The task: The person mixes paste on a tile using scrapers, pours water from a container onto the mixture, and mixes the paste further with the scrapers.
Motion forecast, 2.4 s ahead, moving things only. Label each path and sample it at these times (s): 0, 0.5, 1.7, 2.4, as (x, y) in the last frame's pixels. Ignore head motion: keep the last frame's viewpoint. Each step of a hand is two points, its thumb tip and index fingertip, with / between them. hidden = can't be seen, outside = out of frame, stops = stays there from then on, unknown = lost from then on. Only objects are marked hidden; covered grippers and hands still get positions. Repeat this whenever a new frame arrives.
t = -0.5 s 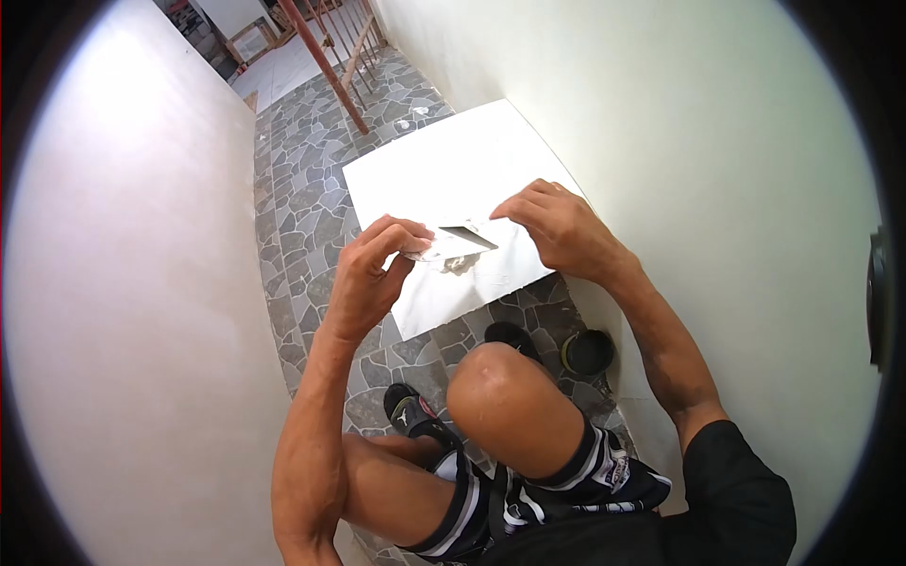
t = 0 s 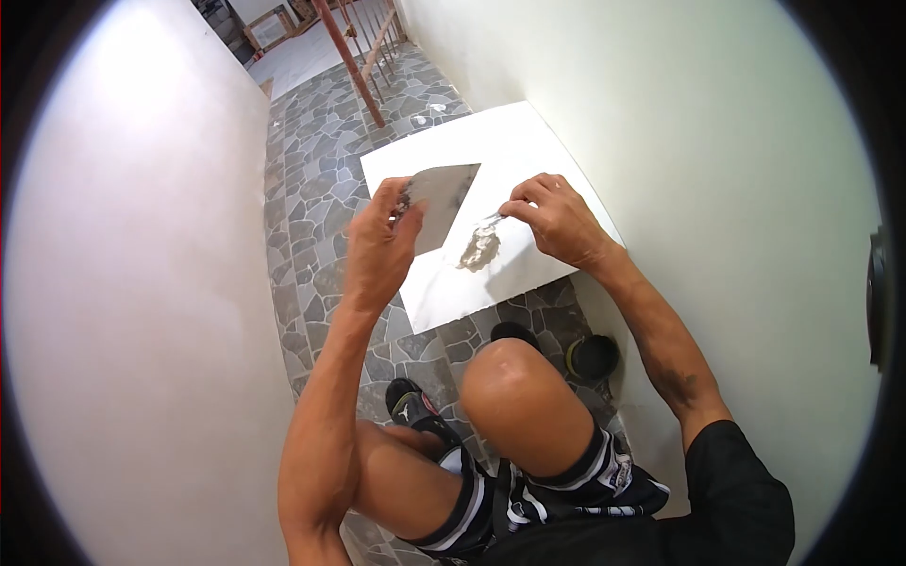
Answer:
metal scraper blade: (433, 204) (459, 214) (447, 215) (450, 227)
metal scraper blade: (491, 221) (501, 214) (538, 234) (534, 215)
left hand: (423, 206)/(418, 190) (447, 222)/(449, 200) (434, 222)/(435, 205) (431, 232)/(438, 217)
right hand: (533, 212)/(509, 210) (537, 209)/(517, 205) (557, 218)/(547, 205) (557, 209)/(548, 201)

